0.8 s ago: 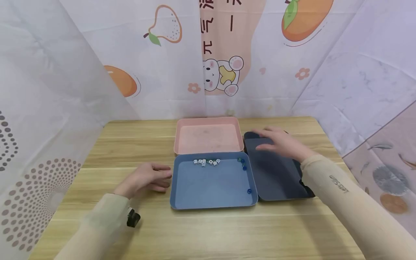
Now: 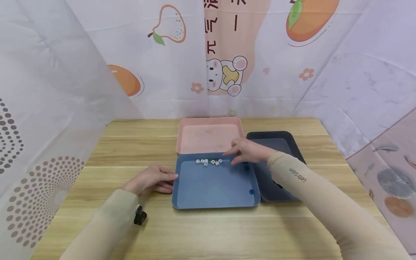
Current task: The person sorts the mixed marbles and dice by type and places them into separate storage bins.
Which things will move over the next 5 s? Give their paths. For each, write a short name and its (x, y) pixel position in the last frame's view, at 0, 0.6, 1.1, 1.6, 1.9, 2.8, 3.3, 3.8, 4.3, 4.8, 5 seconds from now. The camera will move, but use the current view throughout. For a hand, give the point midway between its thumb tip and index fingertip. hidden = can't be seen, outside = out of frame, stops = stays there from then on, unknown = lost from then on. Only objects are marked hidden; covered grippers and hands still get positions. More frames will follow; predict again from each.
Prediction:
small white die: (216, 163) (216, 163) (216, 163) (218, 165) (219, 165) (220, 165) (230, 155) (249, 147) (258, 143) stops
right hand: (226, 161) (218, 166) (218, 167) (218, 167) (218, 167) (219, 167) (229, 156) (249, 148) (259, 144) stops

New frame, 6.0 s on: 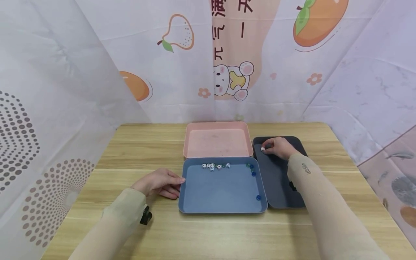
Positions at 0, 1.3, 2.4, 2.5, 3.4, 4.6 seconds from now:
right hand: (263, 150) (246, 156) (229, 167) stops

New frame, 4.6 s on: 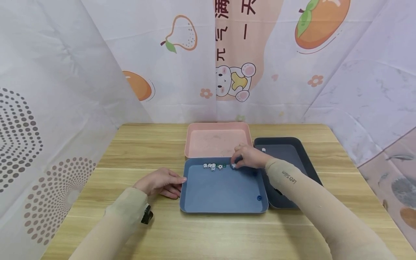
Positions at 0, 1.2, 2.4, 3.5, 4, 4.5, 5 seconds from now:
small white die: (234, 165) (245, 159) (260, 153) (269, 153) stops
right hand: (232, 168) (244, 159) (259, 155) (270, 154) stops

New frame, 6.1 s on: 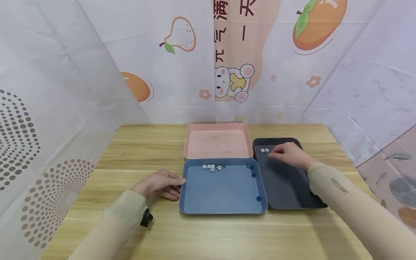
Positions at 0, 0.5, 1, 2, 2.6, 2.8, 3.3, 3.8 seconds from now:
left hand: (182, 185) (183, 185) (182, 185) (224, 166) (250, 181) (253, 187) (256, 197) (258, 200)
right hand: (270, 159) (266, 178) (265, 184) stops

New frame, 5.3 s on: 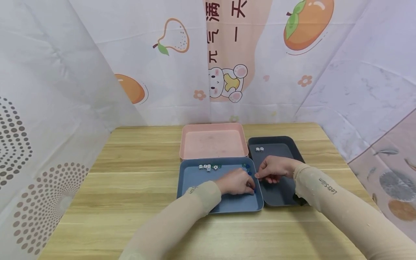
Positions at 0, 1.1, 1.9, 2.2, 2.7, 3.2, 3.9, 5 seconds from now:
blue glass marble: (254, 191) (234, 158) (216, 136) (210, 132) (205, 128) (208, 127) (211, 135) hidden
left hand: (254, 194) (234, 159) (215, 138) (209, 133) (204, 129) (207, 128) (209, 136) (208, 142)

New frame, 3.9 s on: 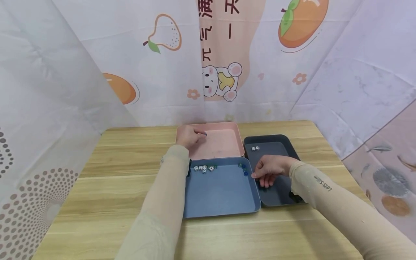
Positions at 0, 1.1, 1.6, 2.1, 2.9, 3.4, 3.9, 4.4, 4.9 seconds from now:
blue glass marble: (205, 135) hidden hidden hidden hidden (181, 135) stops
left hand: (204, 136) (203, 142) (203, 142) (196, 134) (216, 139) (227, 152) (238, 164) (242, 171) (246, 176)

